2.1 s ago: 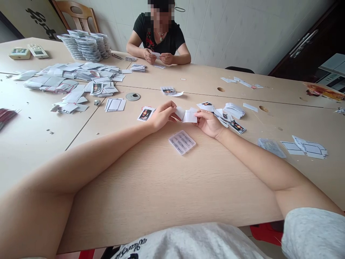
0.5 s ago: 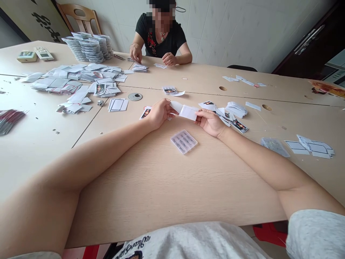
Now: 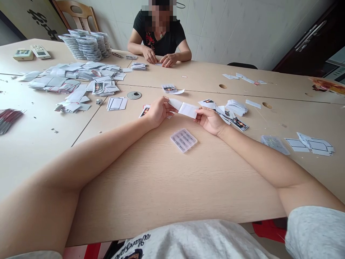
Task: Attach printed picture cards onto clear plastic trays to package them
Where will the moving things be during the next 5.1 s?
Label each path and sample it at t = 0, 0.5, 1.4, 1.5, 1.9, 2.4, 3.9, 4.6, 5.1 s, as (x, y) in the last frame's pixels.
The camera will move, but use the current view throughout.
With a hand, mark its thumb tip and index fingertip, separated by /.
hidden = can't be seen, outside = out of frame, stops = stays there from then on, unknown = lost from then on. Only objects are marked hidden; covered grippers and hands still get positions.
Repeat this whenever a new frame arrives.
white-backed picture card: (175, 104) (174, 103) (174, 102) (174, 102) (173, 102) (179, 107) (184, 109) (183, 106) (182, 106)
white backing paper: (188, 110) (187, 109) (187, 108) (187, 109) (187, 109) (188, 121) stops
left hand: (169, 100)/(171, 103) (168, 100)/(171, 102) (166, 100)/(172, 101) (166, 100)/(172, 101) (166, 100)/(172, 101) (173, 102)/(172, 105) (178, 108)/(178, 111) (177, 104)/(176, 107) (176, 103)/(175, 105)
right hand: (196, 112)/(199, 113) (196, 111)/(199, 112) (196, 111)/(198, 112) (196, 111)/(199, 112) (196, 111)/(199, 112) (199, 105)/(198, 119) (194, 110)/(195, 115) stops

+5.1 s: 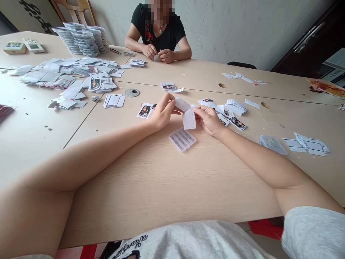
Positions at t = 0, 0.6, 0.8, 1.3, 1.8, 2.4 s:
white-backed picture card: (182, 104) (181, 104) (180, 103) (179, 102) (178, 101) (176, 99)
white backing paper: (189, 119) (188, 119) (188, 118) (189, 117) (188, 117) (197, 108)
right hand: (194, 109)/(193, 113) (194, 109)/(193, 113) (194, 109)/(194, 113) (194, 108)/(194, 114) (194, 109)/(194, 113) (205, 98)/(205, 103)

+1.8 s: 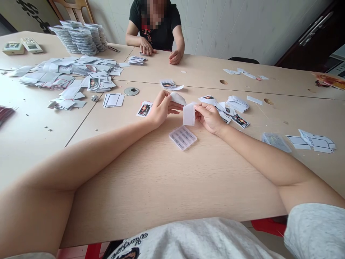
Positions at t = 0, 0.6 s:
white backing paper: (189, 114) (198, 105)
right hand: (194, 106)/(194, 111) (205, 95)/(206, 101)

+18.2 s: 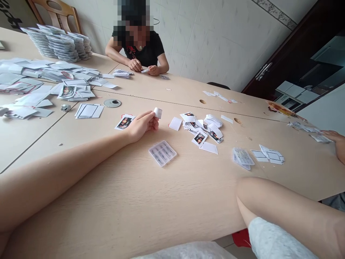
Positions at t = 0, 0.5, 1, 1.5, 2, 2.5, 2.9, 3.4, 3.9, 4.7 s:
white-backed picture card: (158, 112) (159, 114) (159, 115) (160, 114) (159, 114) (158, 113) (159, 114) (158, 114) (159, 116) (160, 120)
clear plastic tray: (163, 153) (163, 153) (163, 153) (163, 153) (163, 153) (163, 153) (163, 153) (163, 153) (163, 153) (167, 162)

